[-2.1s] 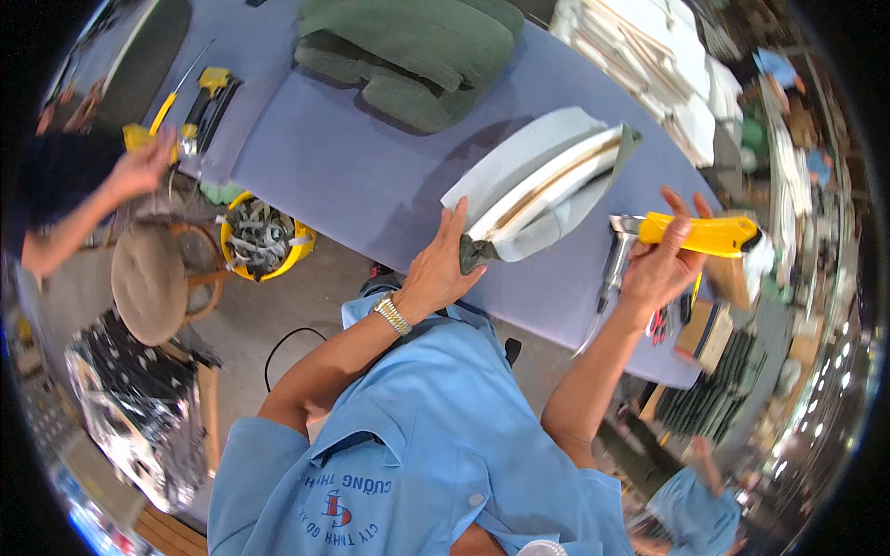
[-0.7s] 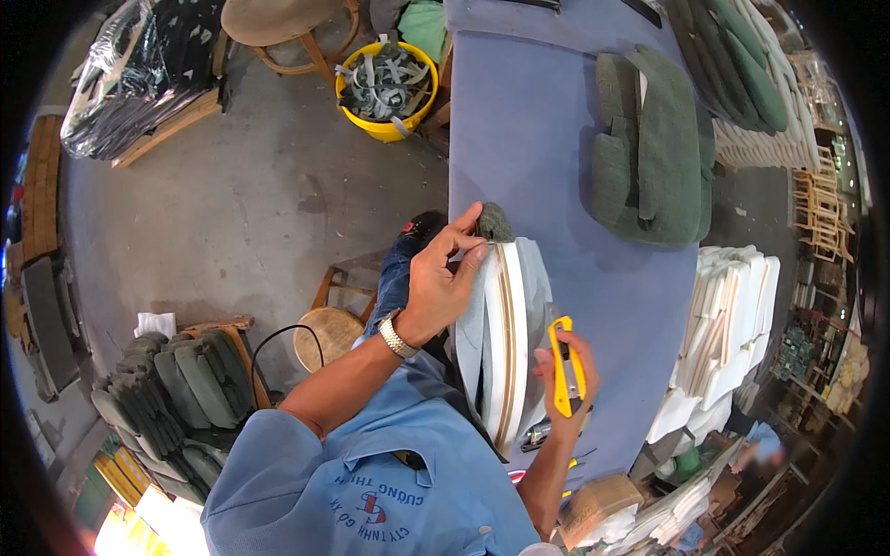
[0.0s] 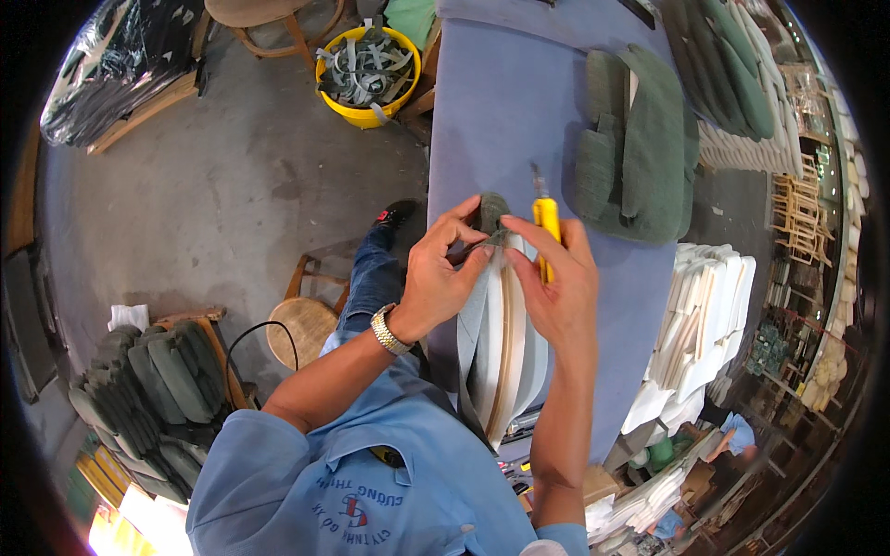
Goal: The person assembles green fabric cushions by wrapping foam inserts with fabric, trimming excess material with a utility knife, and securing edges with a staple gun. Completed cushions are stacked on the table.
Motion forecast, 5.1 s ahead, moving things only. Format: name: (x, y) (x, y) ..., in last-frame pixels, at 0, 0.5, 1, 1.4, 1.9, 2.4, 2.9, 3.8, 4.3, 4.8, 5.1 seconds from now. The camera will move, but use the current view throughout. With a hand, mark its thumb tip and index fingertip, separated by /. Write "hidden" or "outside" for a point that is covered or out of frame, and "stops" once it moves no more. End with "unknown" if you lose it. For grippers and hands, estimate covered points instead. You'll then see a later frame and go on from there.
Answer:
foam cushion with green cover and grey lining: (501, 322) (491, 320) (508, 322) (505, 324) (501, 320) (505, 326) (506, 324) (506, 322) (500, 321) (497, 330) (459, 323)
large yellow utility knife: (547, 229) (530, 223) (566, 227) (538, 280) (535, 272) (537, 276) (543, 277) (532, 279) (530, 299) (554, 378) (550, 388)
left hand: (486, 250)/(481, 239) (477, 244)/(475, 234) (495, 240)/(493, 231) (494, 241)/(489, 236) (484, 239)/(479, 237) (481, 251)/(479, 245) (487, 263)/(487, 258) (483, 257)/(481, 253) (483, 256)/(478, 255) (464, 208)/(467, 219) (475, 156)/(485, 181)
right hand: (515, 257)/(519, 234) (508, 220)/(511, 232) (537, 245)/(552, 204) (530, 295)/(544, 253) (529, 286)/(537, 243) (528, 287)/(533, 249) (534, 288)/(537, 245) (528, 294)/(528, 250) (525, 312)/(534, 271) (552, 372)/(563, 363) (546, 393)/(561, 387)

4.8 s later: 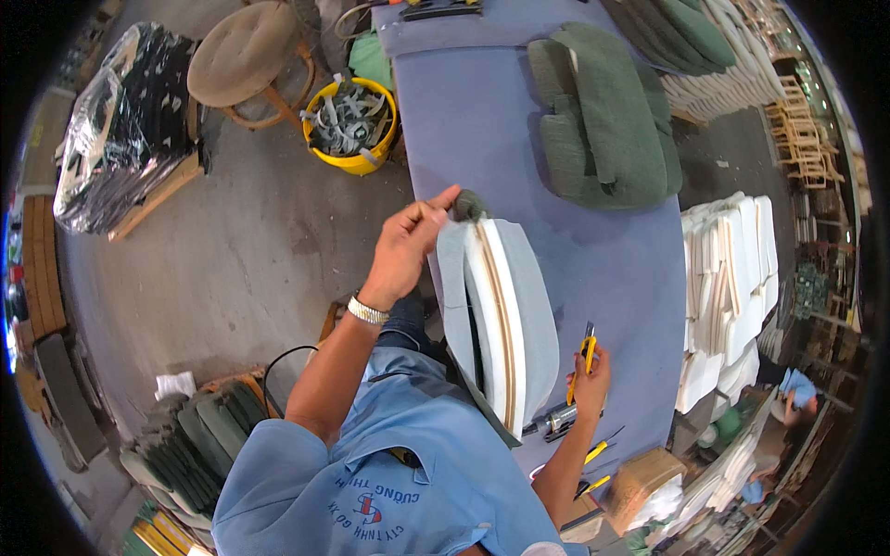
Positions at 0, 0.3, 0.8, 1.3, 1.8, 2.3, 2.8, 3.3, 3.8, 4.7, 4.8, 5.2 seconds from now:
foam cushion with green cover and grey lining: (496, 314) (469, 321) (451, 336) (496, 332) (508, 331) (519, 368) (539, 380) (539, 378) (538, 376) (543, 383) stops
left hand: (438, 212)/(444, 221) (441, 166)/(459, 187) (364, 196)/(388, 202) (383, 229)/(383, 241) (404, 242)/(388, 253) (461, 308)/(465, 286) (572, 380)/(593, 385) (580, 383)/(585, 386) (580, 381)/(586, 384) (573, 384)/(577, 384) stops
right hand: (579, 356)/(589, 346) (583, 381)/(597, 372) (534, 389)/(529, 373) (568, 380)/(587, 374) (563, 386)/(553, 388) (560, 396)/(550, 395) (570, 391)/(566, 387) (570, 389)/(565, 387) (570, 387)/(564, 387) (586, 449)/(586, 449) (587, 434)/(588, 431) (551, 347)/(556, 354)

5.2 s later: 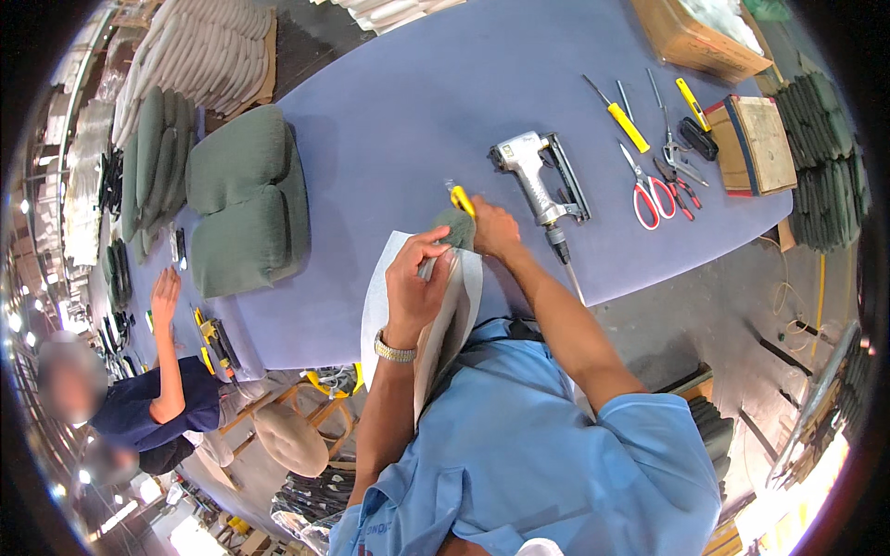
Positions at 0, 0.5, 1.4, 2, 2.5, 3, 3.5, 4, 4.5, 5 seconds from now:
foam cushion with green cover and grey lining: (424, 313) (421, 325) (422, 321) (423, 320) (425, 318) (426, 324) (434, 328) (428, 326) (428, 330) (424, 322)
large yellow utility knife: (463, 203) (469, 311) (459, 306) (462, 308) (460, 311) (575, 274) (611, 210) stops
left hand: (447, 255)/(443, 252) (445, 255)/(444, 251) (442, 246)/(440, 243) (445, 246)/(440, 247) (440, 243)/(437, 245) (474, 297)/(442, 228) (480, 282)/(476, 232) (477, 284)/(478, 253) (453, 265)/(457, 244) (455, 235)/(465, 206)
right hand: (464, 221)/(477, 205) (455, 306)/(455, 281) (447, 285)/(451, 272) (445, 289)/(453, 281) (444, 294)/(455, 287) (558, 257)/(562, 252) (526, 236)/(520, 250) (492, 244)/(492, 280) (474, 262)/(475, 287) (463, 261)/(462, 282)

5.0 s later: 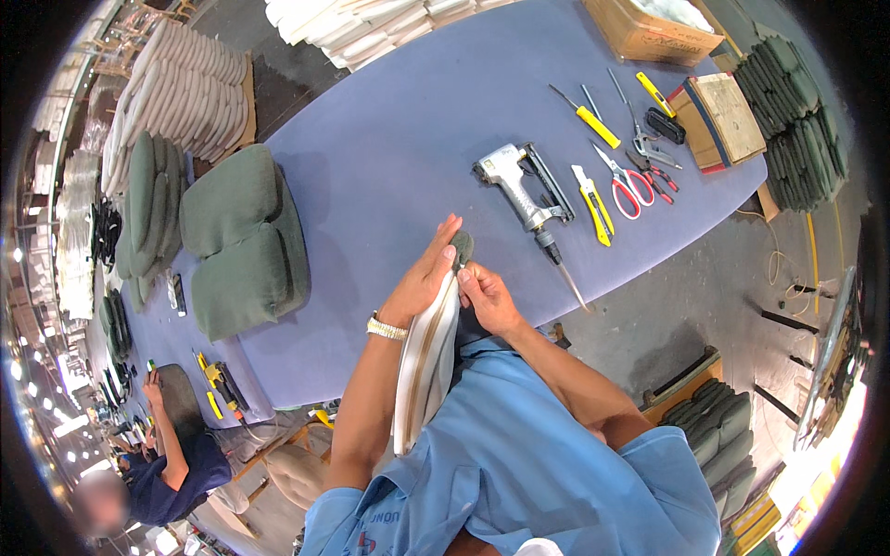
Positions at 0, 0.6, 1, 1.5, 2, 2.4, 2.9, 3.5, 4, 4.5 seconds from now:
foam cushion with green cover and grey lining: (430, 336) (426, 336) (427, 330) (427, 331) (426, 322) (426, 325) (427, 323) (428, 317) (424, 325) (433, 324)
silver pneumatic staple gun: (523, 188) (523, 188) (524, 183) (525, 286) (511, 281) (513, 277) (516, 288) (514, 277) (553, 246) (558, 257)
left hand: (451, 248)/(456, 221) (469, 275)/(448, 234) (476, 273)/(454, 228) (475, 280)/(453, 234) (470, 287)/(453, 233) (469, 280)/(453, 229) (466, 288)/(452, 236) (474, 278)/(462, 235) (481, 273)/(450, 234) (478, 284)/(444, 248)
right hand: (461, 273)/(462, 293) (485, 268)/(483, 281) (514, 197)/(522, 164) (519, 310)/(515, 266) (510, 305)/(502, 262) (509, 304)/(502, 260) (513, 312)/(505, 269) (515, 311)/(505, 263) (551, 265)/(559, 224) (591, 210)/(601, 195)

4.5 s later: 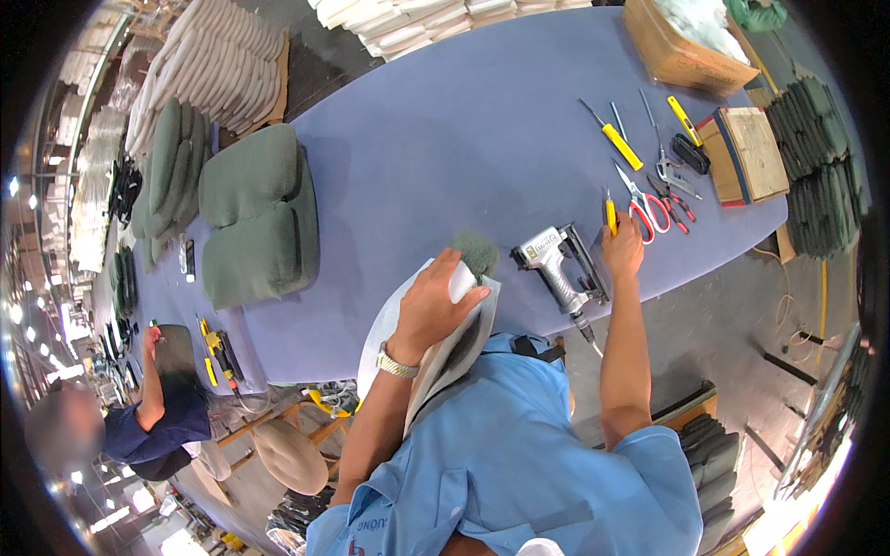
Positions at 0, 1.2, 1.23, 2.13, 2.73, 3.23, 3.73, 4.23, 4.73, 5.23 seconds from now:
large yellow utility knife: (612, 222) (396, 316) (396, 317) (437, 301) (443, 307) (448, 297) (451, 294) (454, 292) (447, 311) (439, 316)
left hand: (481, 289)/(452, 249) (382, 281)/(409, 280) (387, 282)/(410, 282) (441, 301)/(440, 271) (451, 316)/(433, 294) (445, 308)/(438, 272) (446, 308)/(441, 270) (449, 306)/(447, 269) (446, 323)/(447, 283) (445, 326)/(439, 284)
right hand: (605, 229)/(616, 215) (466, 298)/(488, 294) (467, 298)/(488, 293) (473, 286)/(475, 285) (474, 283)/(476, 284) (468, 279)/(469, 280) (465, 277)/(467, 278) (471, 274)/(474, 276) (476, 281)/(477, 284) (504, 295)/(508, 298)

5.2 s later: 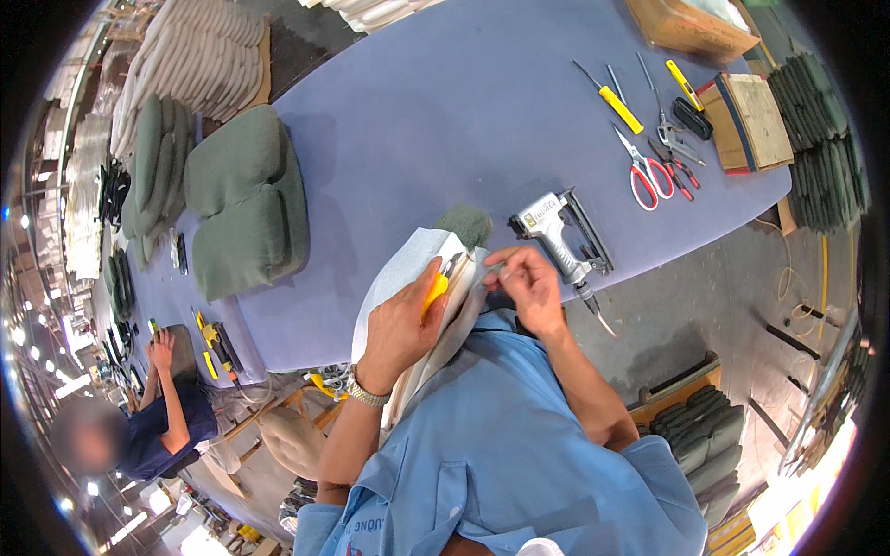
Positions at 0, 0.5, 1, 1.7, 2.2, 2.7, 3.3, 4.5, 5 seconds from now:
large yellow utility knife: (435, 291) (441, 281) (400, 254) (427, 260) (439, 257) (449, 256) (457, 255) (418, 275) (595, 241)
left hand: (442, 301)/(435, 256) (451, 290)/(446, 245) (413, 258)/(404, 222) (433, 272)/(429, 232) (442, 271)/(436, 232) (451, 270)/(441, 232) (456, 275)/(446, 240) (440, 283)/(409, 232) (512, 303)/(480, 254)
right hand: (504, 265)/(508, 268) (473, 258)/(487, 261) (440, 235)/(442, 239) (460, 237)/(458, 242) (467, 240)/(470, 249) (473, 241)/(478, 252) (479, 244)/(482, 256) (483, 279)/(477, 268) (601, 205)/(586, 216)

